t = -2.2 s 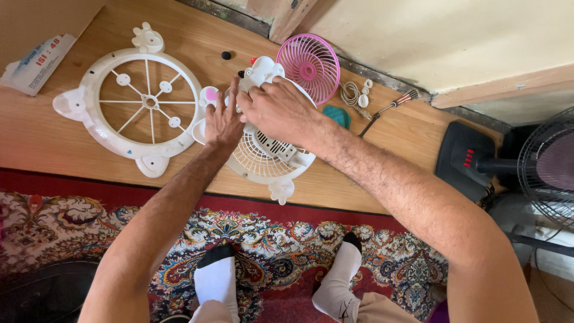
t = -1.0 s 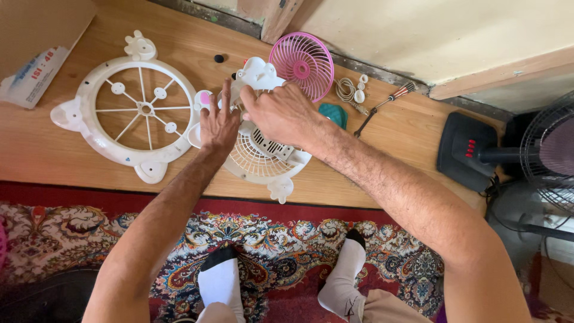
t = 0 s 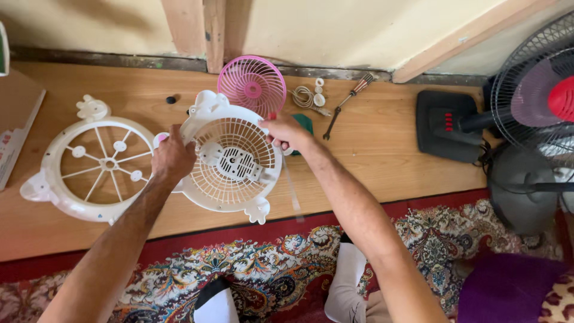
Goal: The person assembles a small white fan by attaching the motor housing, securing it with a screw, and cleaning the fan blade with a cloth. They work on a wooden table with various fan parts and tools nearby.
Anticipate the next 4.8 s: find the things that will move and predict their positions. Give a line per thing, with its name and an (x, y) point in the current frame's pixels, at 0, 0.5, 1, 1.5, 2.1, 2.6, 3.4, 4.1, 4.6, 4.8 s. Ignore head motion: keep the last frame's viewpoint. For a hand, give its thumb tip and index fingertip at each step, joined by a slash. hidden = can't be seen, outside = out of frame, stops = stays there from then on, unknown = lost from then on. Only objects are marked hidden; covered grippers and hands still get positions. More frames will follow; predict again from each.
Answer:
white fan housing with rear grille: (231, 160) (237, 161) (314, 151) (366, 139) (371, 135) (383, 132) (390, 124) (378, 127) (384, 122) (393, 130)
long red-handled screwdriver: (286, 168) (280, 127) (417, 131) (457, 125) (454, 135) (425, 112) (428, 121) (407, 172) stops
left hand: (195, 145)/(178, 129) (201, 143)/(187, 128) (275, 139)/(265, 121) (337, 126)/(326, 110) (348, 117)/(341, 104) (361, 112)/(356, 92) (374, 128)/(376, 118) (376, 127)/(377, 119) (328, 105)/(330, 98) (303, 102)/(305, 98)
right hand: (261, 123)/(263, 127) (277, 133)/(284, 136) (353, 119)/(354, 118) (402, 115)/(402, 114) (409, 123)/(406, 121) (411, 112)/(418, 114) (419, 119)/(419, 122) (427, 114)/(413, 123) (416, 100)/(423, 89) (392, 103)/(394, 89)

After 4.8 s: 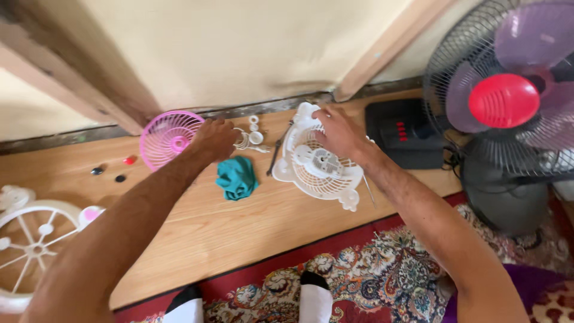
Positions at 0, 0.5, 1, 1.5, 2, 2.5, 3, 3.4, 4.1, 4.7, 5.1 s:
teal cloth: (236, 178) (236, 178) (237, 174) (223, 163) (244, 138) (254, 126) (299, 82) outside outside outside outside
pink round fan grille: (174, 140) (174, 140) (181, 141) (169, 146) (168, 148) (159, 158) (145, 252) stops
translucent three-blade fan propeller: hidden hidden hidden (202, 146) (217, 127) (211, 111) (228, 59) (247, 1) outside outside (284, 4)
left hand: (230, 148)/(233, 142) (208, 181)/(207, 147) (204, 174)/(204, 150) (200, 179)/(194, 152) (197, 179)/(194, 156) (204, 149)/(201, 146) (213, 61)/(238, 61) outside/(248, 20) outside outside outside/(283, 16)
right hand: (316, 134)/(315, 118) (237, 172)/(236, 158) (242, 170)/(238, 161) (218, 146)/(223, 146) (239, 122)/(243, 119) (247, 106)/(252, 105) (292, 50)/(294, 54) outside outside outside outside

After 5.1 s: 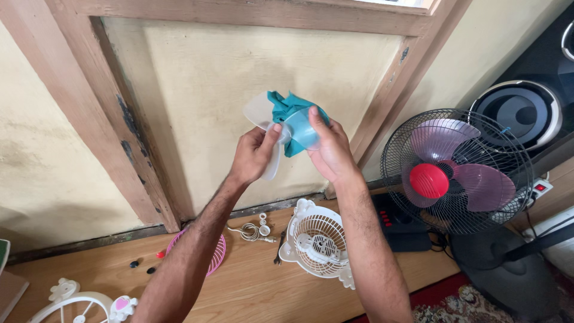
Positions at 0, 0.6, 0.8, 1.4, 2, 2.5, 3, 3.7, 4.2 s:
teal cloth: (295, 120) (310, 142) (316, 148) (307, 143) (291, 154) (303, 186) (331, 167) stops
translucent three-blade fan propeller: (281, 131) (281, 132) (282, 132) (282, 140) (284, 139) (285, 139) (290, 145) (290, 149) (291, 149)
left hand: (278, 127)/(282, 136) (283, 131)/(276, 136) (284, 132)/(276, 137) (289, 136)/(293, 138) (280, 138)/(292, 139) (285, 136)/(292, 136) (297, 142)/(296, 146) (299, 149)/(297, 153) (300, 150)/(298, 154)
right hand: (316, 112)/(298, 112) (309, 119)/(303, 130) (310, 123)/(305, 136) (310, 137)/(308, 125) (301, 182)/(289, 166) (316, 190)/(299, 185) (341, 168)/(330, 157) (339, 165)/(331, 156) (337, 164)/(330, 156)

